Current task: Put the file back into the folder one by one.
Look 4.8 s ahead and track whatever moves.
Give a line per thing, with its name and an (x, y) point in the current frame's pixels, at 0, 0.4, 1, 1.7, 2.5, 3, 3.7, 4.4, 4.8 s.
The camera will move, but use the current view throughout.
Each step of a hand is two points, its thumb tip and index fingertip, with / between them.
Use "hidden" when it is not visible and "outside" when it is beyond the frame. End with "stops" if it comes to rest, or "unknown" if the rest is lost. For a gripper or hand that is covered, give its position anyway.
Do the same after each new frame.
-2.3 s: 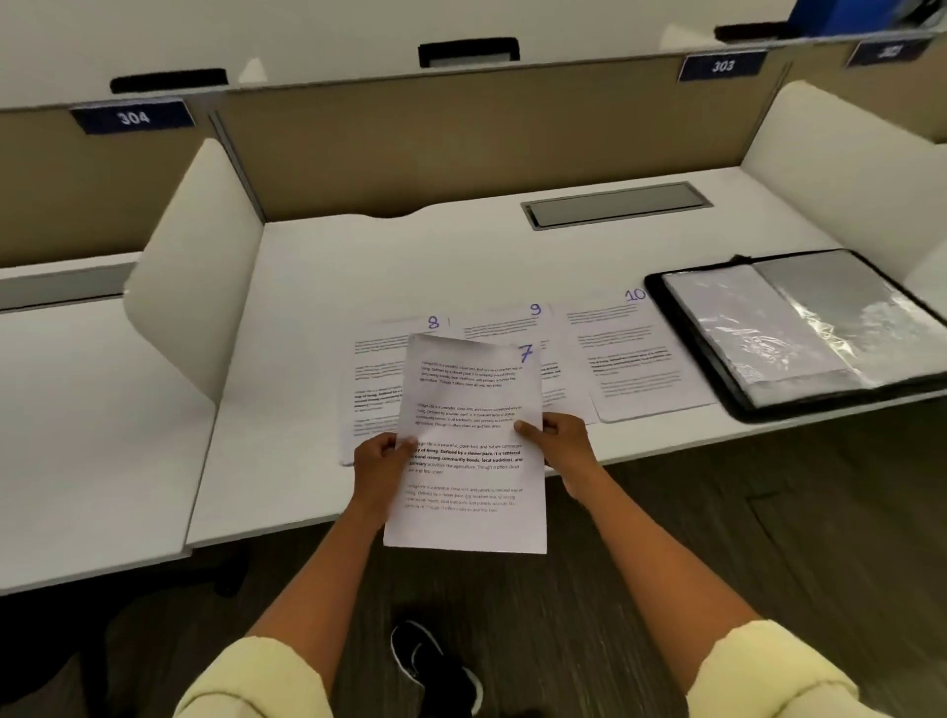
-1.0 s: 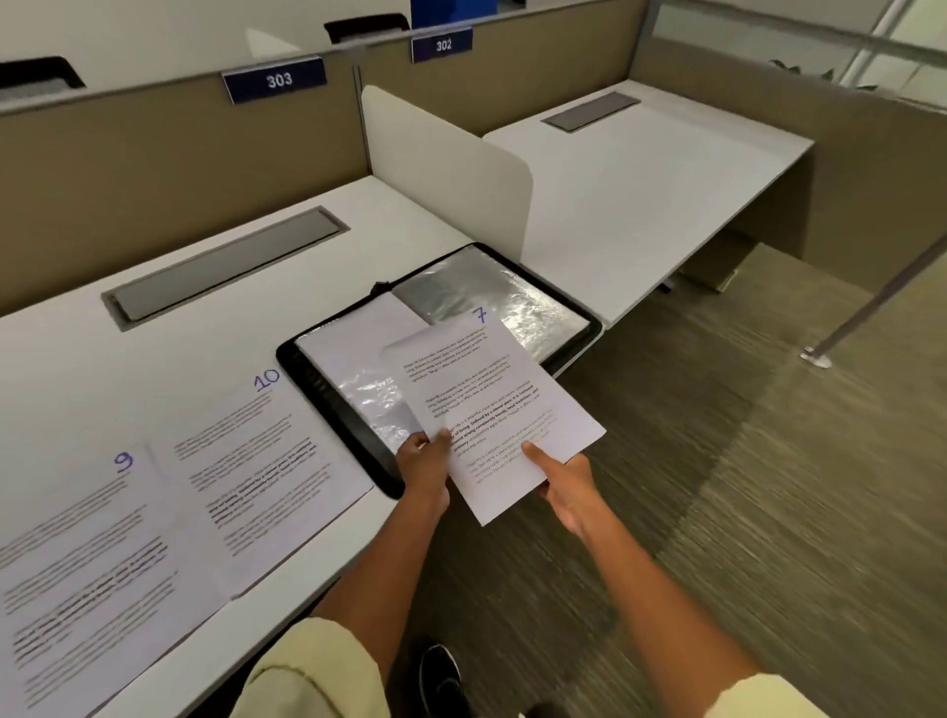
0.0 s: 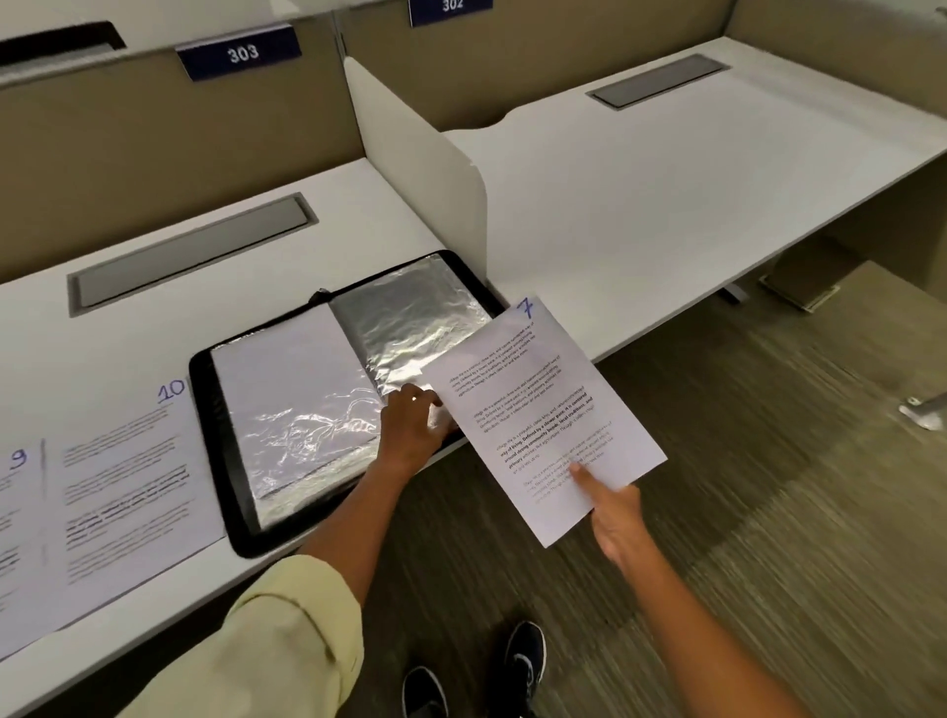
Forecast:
printed sheet numbered 7: (540, 416) (567, 423) (588, 433) (561, 455) (547, 480) (516, 492) (495, 484) (480, 455) (515, 481)
left hand: (447, 415)/(437, 410) (438, 407)/(439, 415) (438, 396)/(425, 409) (435, 407)/(429, 410) (438, 416)/(437, 409) (428, 409)/(433, 409) (434, 417)/(438, 414) (461, 386)/(463, 386) (470, 376)/(471, 383)
right hand: (567, 472)/(582, 453) (588, 481)/(605, 462) (608, 498)/(629, 475) (585, 521)/(609, 494) (566, 551)/(594, 529) (535, 560)/(561, 539) (546, 516)/(526, 501) (607, 392)/(537, 423) (527, 400)/(513, 420)

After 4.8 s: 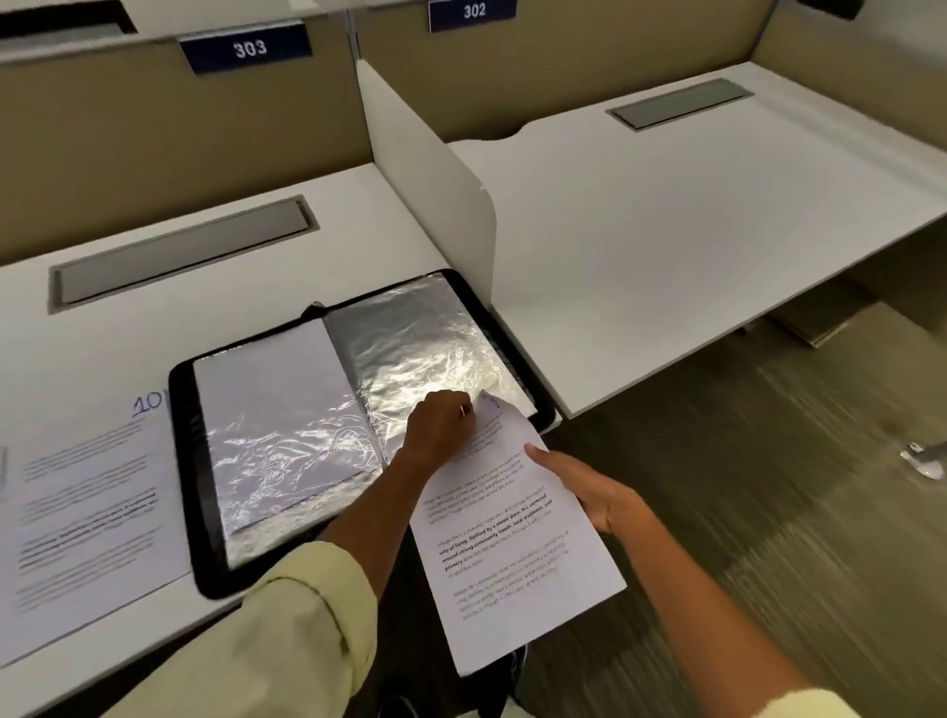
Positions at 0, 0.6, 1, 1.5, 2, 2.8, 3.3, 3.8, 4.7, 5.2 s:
printed sheet numbered 7: (506, 533) (494, 525) (487, 522) (487, 526) (499, 516) (489, 511) (486, 514) (480, 508) (473, 478) (446, 432)
left hand: (466, 412)/(467, 420) (481, 386)/(479, 390) (474, 382)/(478, 388) (490, 399)/(487, 396) (457, 446)/(456, 432) (425, 460)/(425, 455) (417, 459)/(418, 460) (414, 461)/(414, 470) (443, 448)/(443, 449) (443, 444)/(448, 446)
right hand: (525, 448)/(508, 465) (505, 431)/(509, 441) (502, 435)/(501, 420) (494, 412)/(507, 426) (508, 418)/(520, 427) (544, 479)/(558, 494) (560, 542)/(601, 547) (513, 572)/(527, 559) (501, 553)/(514, 537) (479, 489)/(492, 476)

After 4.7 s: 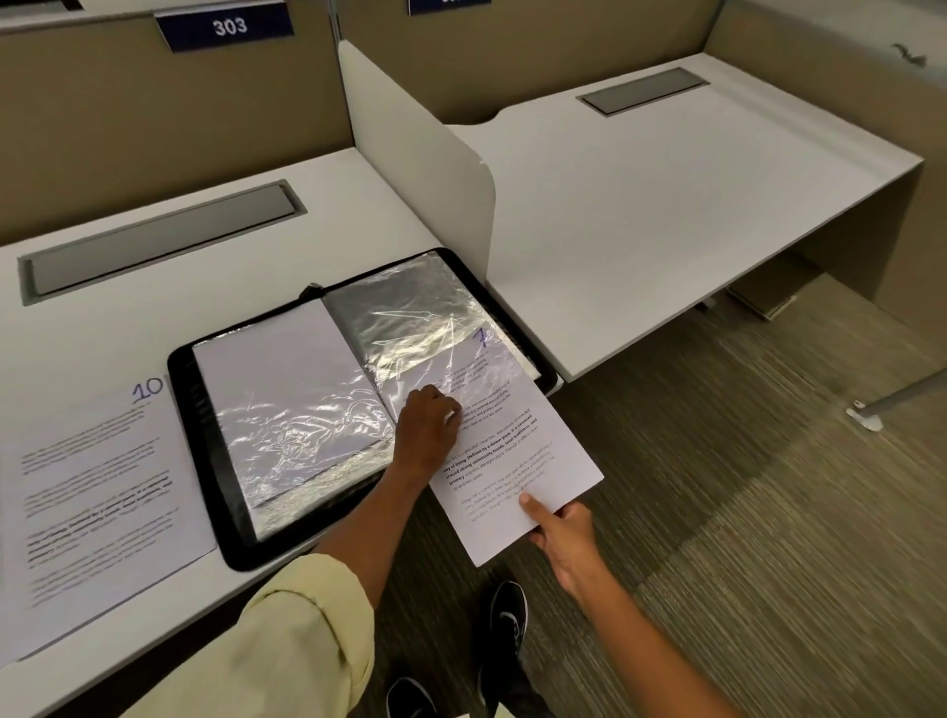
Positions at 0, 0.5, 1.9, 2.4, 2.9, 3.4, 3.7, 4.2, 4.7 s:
printed sheet numbered 7: (490, 437) (461, 395) (435, 343) (430, 335) (423, 328) (426, 332) (426, 332) (413, 337) (356, 322)
clear plastic folder sleeve: (425, 340) (424, 343) (430, 351) (431, 349) (427, 345) (427, 350) (426, 350) (411, 350) (364, 328)
left hand: (456, 413)/(456, 414) (456, 409)/(461, 411) (442, 420)/(442, 420) (443, 421)/(441, 418) (444, 420)/(444, 417) (443, 421)/(443, 417) (444, 420)/(445, 417) (436, 391)/(429, 399) (310, 381)/(343, 394)
right hand: (520, 504)/(530, 490) (496, 447)/(506, 435) (475, 405)/(479, 409) (468, 395)/(468, 396) (458, 388)/(462, 388) (507, 384)/(500, 388) (517, 362)/(522, 371) (479, 347)/(488, 331) (347, 386)/(343, 376)

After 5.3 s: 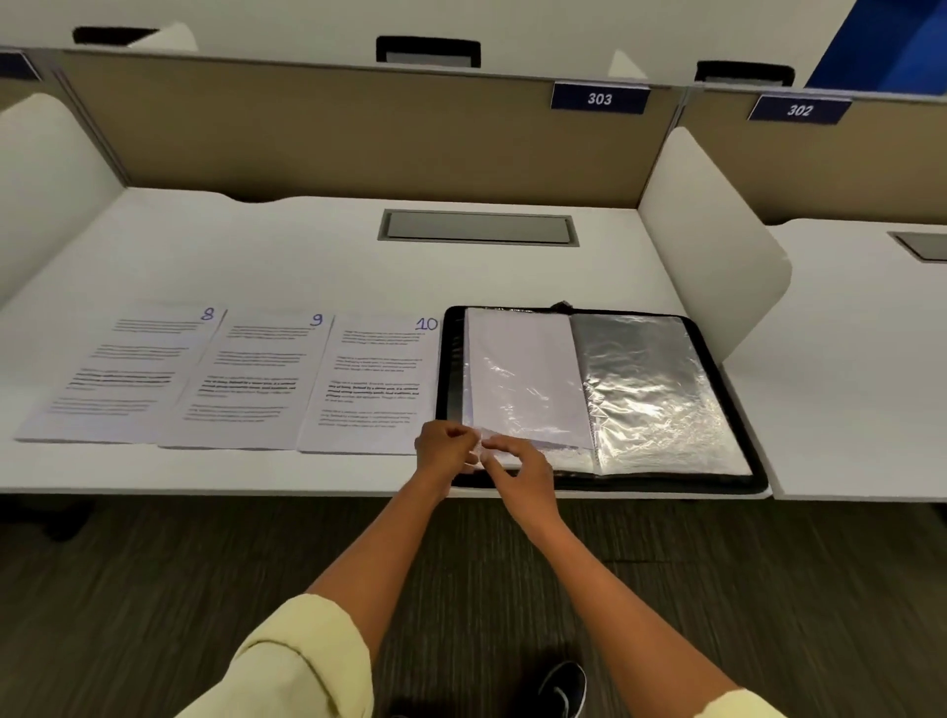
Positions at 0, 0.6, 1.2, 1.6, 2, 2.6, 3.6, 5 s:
printed sheet numbered 8: (126, 373) (126, 373) (126, 373) (126, 373) (126, 373) (126, 373) (140, 360) (386, 429)
left hand: (477, 435)/(477, 433) (353, 451)/(345, 448) (182, 434)/(140, 408) (129, 400)/(95, 381) (122, 391)/(86, 378) (127, 395)/(89, 379) (100, 380)/(61, 378) (332, 452)/(331, 454)
right hand: (483, 457)/(484, 442) (382, 459)/(405, 429) (220, 423)/(252, 377) (185, 380)/(206, 341) (175, 354)/(196, 321) (182, 330)/(200, 303) (172, 355)/(178, 360) (438, 447)/(429, 452)

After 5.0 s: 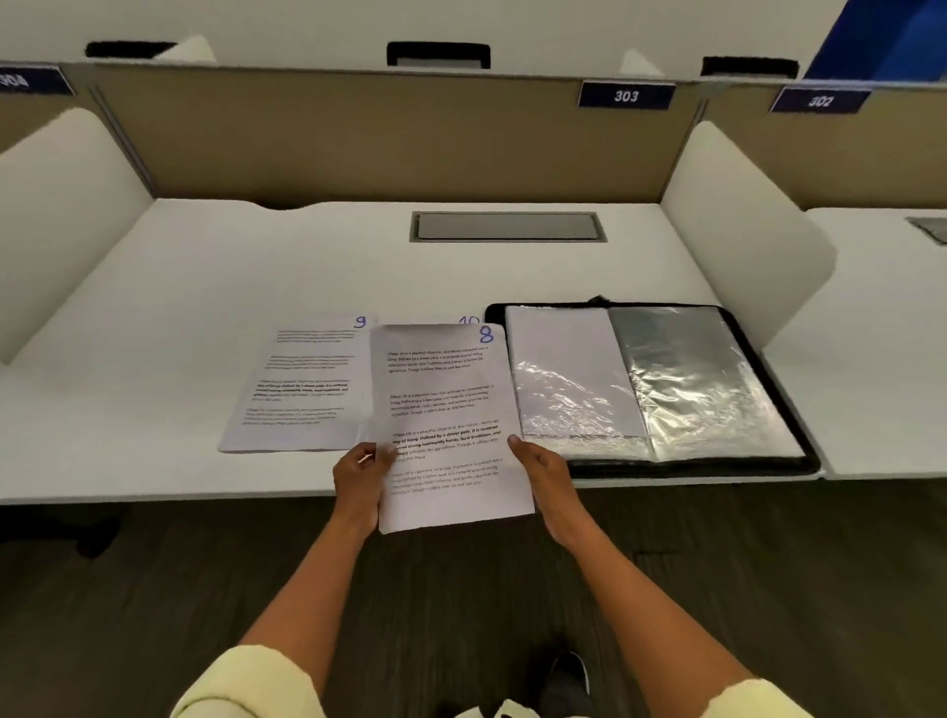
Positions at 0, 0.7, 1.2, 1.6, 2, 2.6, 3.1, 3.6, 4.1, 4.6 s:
printed sheet numbered 8: (450, 425) (709, 427) (807, 480) (855, 493) (868, 512) (887, 522) (911, 516) (885, 531) (808, 537) (803, 540)
clear plastic folder sleeve: (698, 380) (698, 380) (698, 380) (698, 380) (677, 368) (674, 370) (678, 373) (672, 369) stops
left hand: (398, 450)/(396, 452) (671, 465)/(655, 451) (695, 451)/(688, 432) (709, 458)/(703, 443) (698, 441)/(698, 445) (679, 438)/(686, 421) (683, 440)/(679, 418) (688, 419)/(687, 424) (692, 425)/(697, 416) (703, 428)/(705, 425)
right hand: (509, 440)/(496, 446) (749, 499)/(752, 481) (850, 555)/(854, 544) (890, 574)/(898, 564) (892, 596)/(914, 584) (903, 609)/(920, 600) (919, 603)/(942, 591) (904, 619)/(928, 607) (839, 630)/(870, 619) (827, 631)/(865, 617)

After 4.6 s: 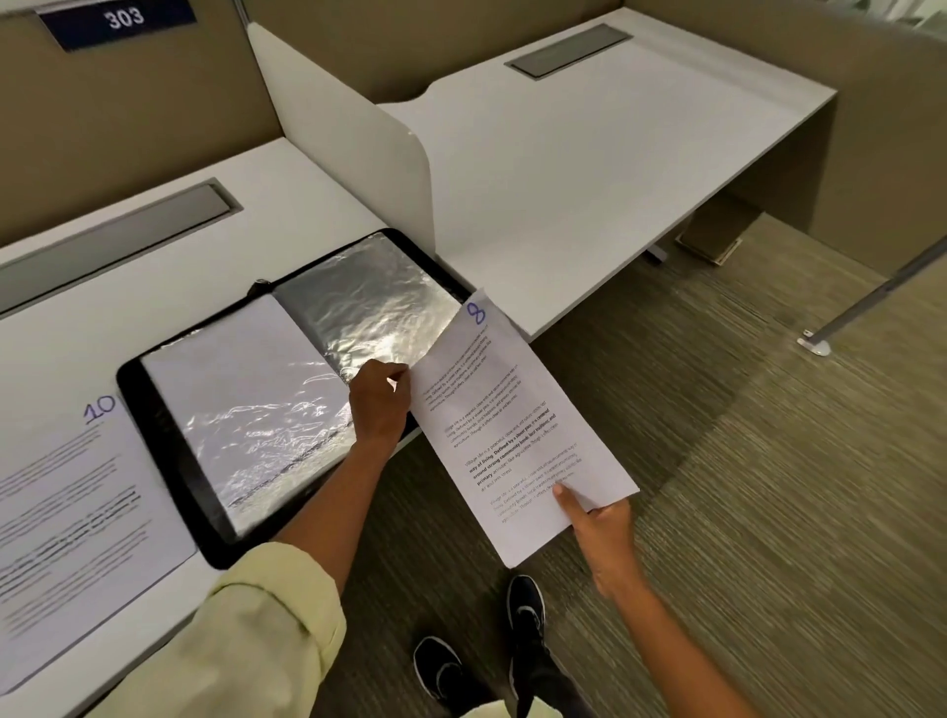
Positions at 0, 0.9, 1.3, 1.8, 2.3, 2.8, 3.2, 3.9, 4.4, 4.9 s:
printed sheet numbered 8: (512, 429) (484, 443) (488, 442) (484, 448) (471, 447) (481, 435) stops
clear plastic folder sleeve: (370, 311) (396, 283) (425, 260) (441, 239) (451, 226) (445, 231) (436, 240) (445, 252) (423, 278) (414, 302)
left hand: (403, 375)/(405, 370) (412, 363)/(416, 360) (430, 331)/(424, 347) (434, 311)/(426, 328) (443, 328)/(439, 328) (456, 339)/(453, 341) (459, 362)/(450, 351) (425, 385)/(420, 371) (417, 389)/(414, 382) (415, 390)/(412, 390)
right hand: (554, 495)/(570, 465) (597, 379)/(538, 406) (493, 379)/(482, 379) (472, 356)/(467, 354) (468, 347)/(470, 357) (459, 326)/(476, 355) (471, 325)/(491, 360) (496, 379)/(505, 394) (539, 426)/(541, 433) (546, 490)/(546, 481)

